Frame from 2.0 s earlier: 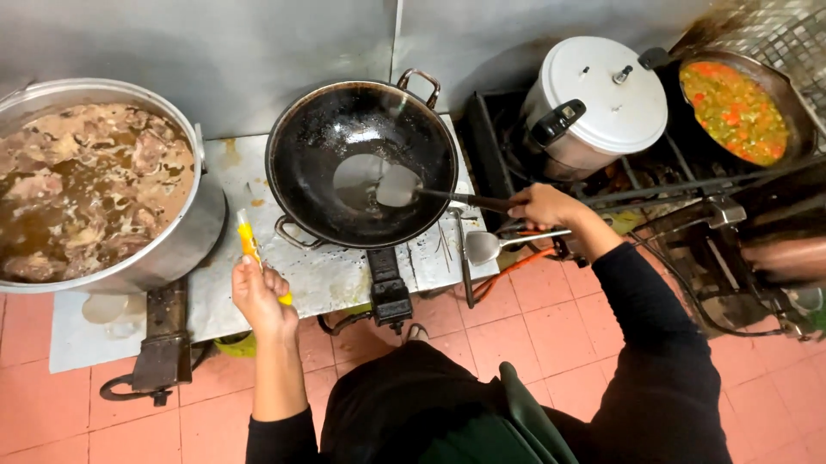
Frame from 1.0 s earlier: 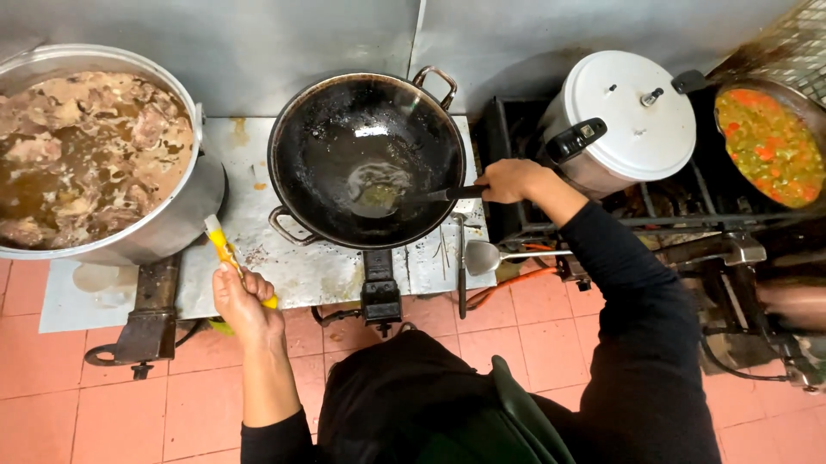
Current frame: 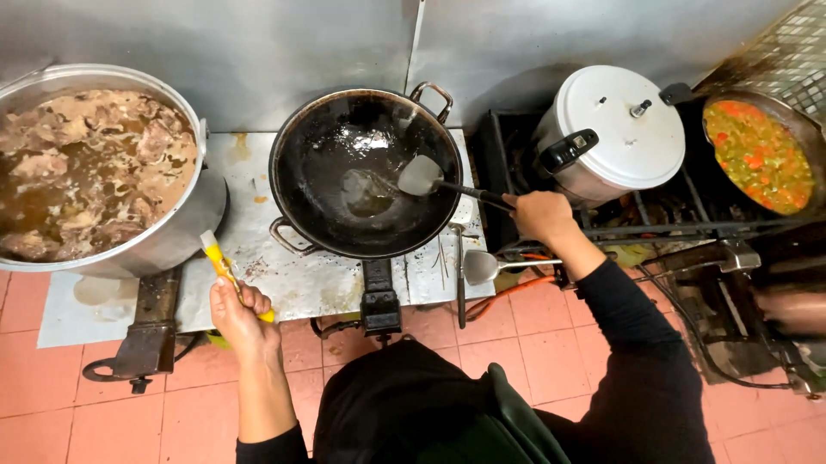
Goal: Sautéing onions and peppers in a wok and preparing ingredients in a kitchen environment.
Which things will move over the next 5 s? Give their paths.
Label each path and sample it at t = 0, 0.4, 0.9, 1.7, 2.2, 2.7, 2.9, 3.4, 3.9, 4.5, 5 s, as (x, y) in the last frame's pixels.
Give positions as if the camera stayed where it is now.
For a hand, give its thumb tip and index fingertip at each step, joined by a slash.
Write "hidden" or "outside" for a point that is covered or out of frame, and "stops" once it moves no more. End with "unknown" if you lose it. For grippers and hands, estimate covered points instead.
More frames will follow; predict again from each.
metal spatula with dark wooden handle: (457, 188) (438, 174) (445, 192) (423, 215) (423, 220) (418, 206) (424, 207) (424, 207) (424, 207) (390, 184) (408, 232)
yellow sachet: (226, 269) (238, 261) (239, 265) (282, 271) (298, 271) (291, 273) (282, 280) (281, 286) (282, 285) (280, 282) (254, 274)
left hand: (218, 278)/(234, 289) (230, 270)/(248, 279) (231, 274)/(249, 282) (302, 276)/(302, 278) (316, 273)/(318, 275) (313, 273)/(315, 274) (305, 276)/(302, 278) (305, 285)/(302, 285) (304, 280)/(301, 283) (302, 280)/(300, 280) (282, 274)/(277, 272)
right hand: (512, 214)/(504, 198) (474, 185)/(486, 194) (497, 197)/(490, 194) (496, 225)/(485, 210) (494, 235)/(481, 216) (475, 241)/(474, 222) (471, 226)/(474, 227) (450, 189)/(456, 194) (449, 219)/(452, 219) (436, 238)/(434, 213) (484, 260)/(473, 241)

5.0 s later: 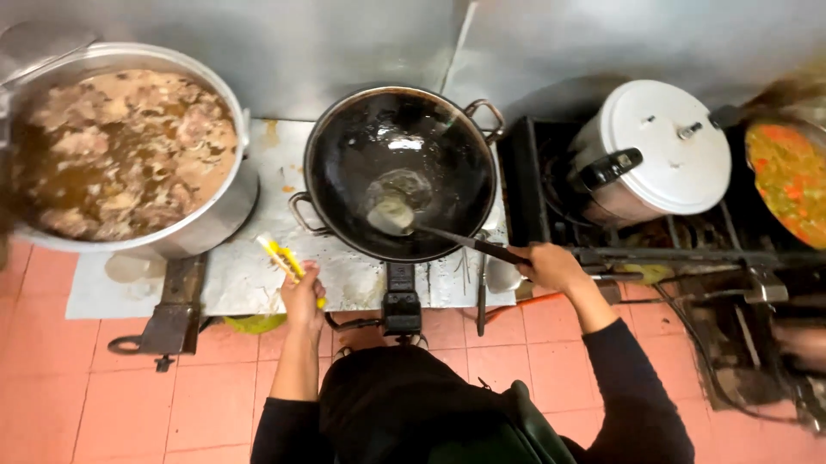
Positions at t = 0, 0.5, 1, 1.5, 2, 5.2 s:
yellow sachet: (289, 266) (271, 339) outside outside outside hidden
left hand: (316, 267)/(311, 265) (267, 330)/(273, 305) outside outside outside unknown
right hand: (519, 271)/(508, 250) (409, 264)/(403, 251) outside outside outside outside

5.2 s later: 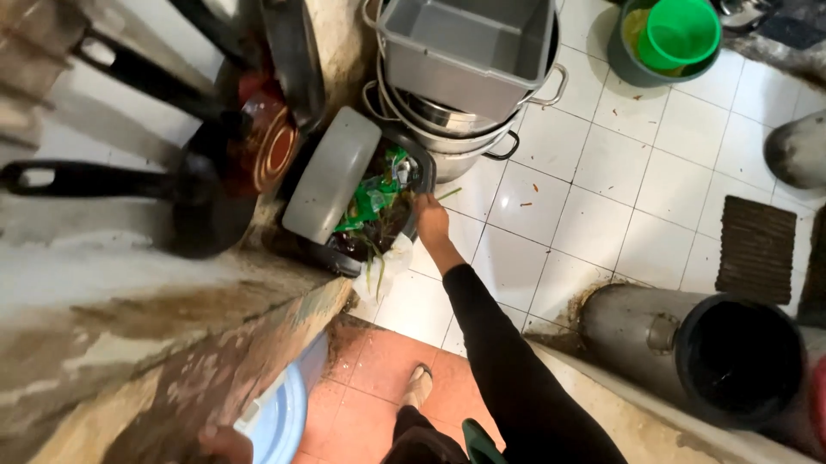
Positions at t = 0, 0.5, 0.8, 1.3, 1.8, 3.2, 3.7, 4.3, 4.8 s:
right hand: (419, 206)/(417, 202) (419, 221)/(416, 209) (393, 248)/(379, 235) (397, 258)/(388, 247) (341, 462)/(323, 455) outside outside outside outside

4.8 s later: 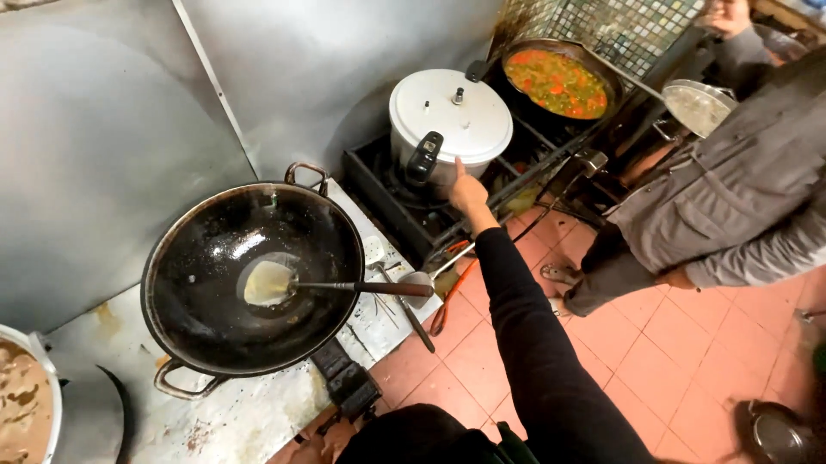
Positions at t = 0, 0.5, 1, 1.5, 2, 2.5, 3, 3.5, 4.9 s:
metal spatula with dark wooden handle: (336, 286) (336, 286) (310, 236) (305, 293) (313, 251) (358, 280) (283, 278) (344, 222) (334, 255)
right hand: (444, 187)/(462, 155) (396, 277)/(396, 257) (365, 212)/(357, 205) (380, 258)/(360, 252) (385, 248)/(365, 237) (421, 244)/(399, 238) (364, 279)/(351, 262) (422, 225)/(399, 210) (415, 245)/(388, 243)

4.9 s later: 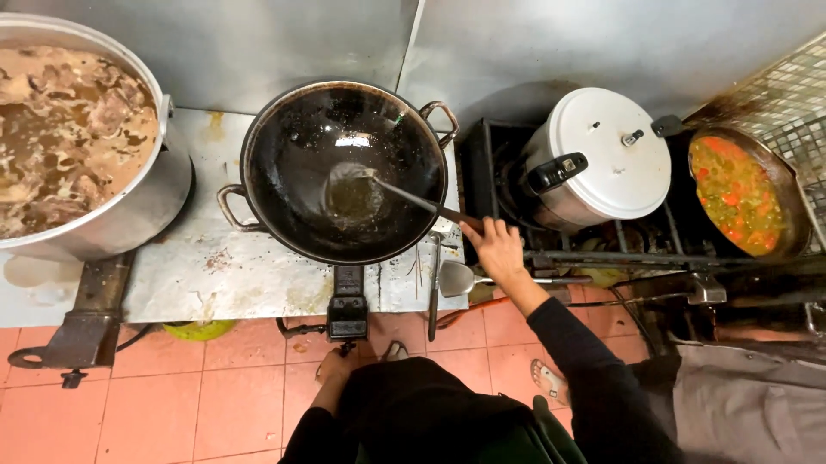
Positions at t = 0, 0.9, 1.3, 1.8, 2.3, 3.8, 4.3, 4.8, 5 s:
metal spatula with dark wooden handle: (410, 197) (392, 242) (394, 212) (405, 233) (449, 227) (390, 226) (396, 225) (400, 248) hidden
left hand: (354, 346)/(343, 350) (297, 381)/(286, 381) (291, 376)/(281, 375) (279, 382)/(270, 381) (275, 382)/(266, 381) (272, 386)/(262, 385) unknown
right hand: (483, 239)/(461, 220) (464, 288)/(444, 264) (420, 252)/(408, 223) (464, 279)/(447, 260) (501, 276)/(490, 251) (446, 280)/(431, 260) (455, 278)/(451, 251) (530, 375)/(533, 356) (543, 424)/(546, 406)

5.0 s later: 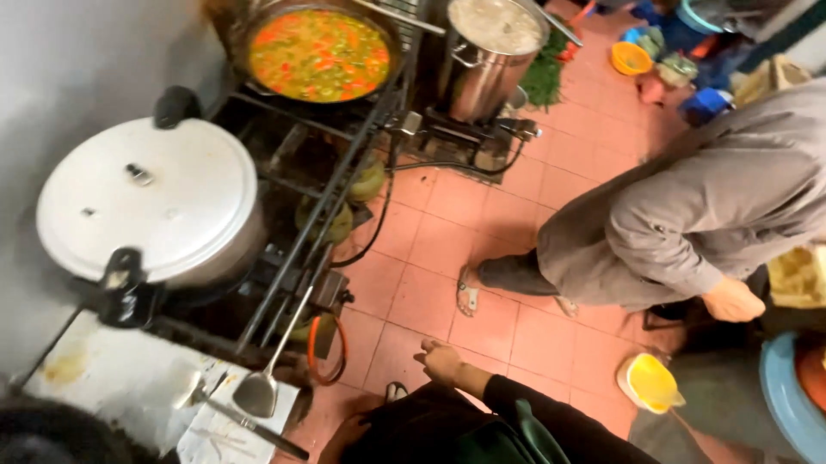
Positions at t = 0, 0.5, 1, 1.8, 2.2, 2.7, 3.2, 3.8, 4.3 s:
left hand: (381, 423)/(381, 415) (393, 321)/(390, 316) (454, 199)/(457, 194) (570, 132)/(568, 136) (648, 85)/(650, 85) (744, 107)/(737, 116) (757, 113)/(755, 123) (787, 135)/(783, 147) (800, 160)/(797, 174)
right hand: (425, 371)/(413, 356) (436, 334)/(430, 322) (474, 210)/(477, 214) (593, 114)/(589, 111) (652, 102)/(652, 114) (752, 104)/(753, 105) outside (802, 275)/(799, 281) (802, 287)/(798, 294)

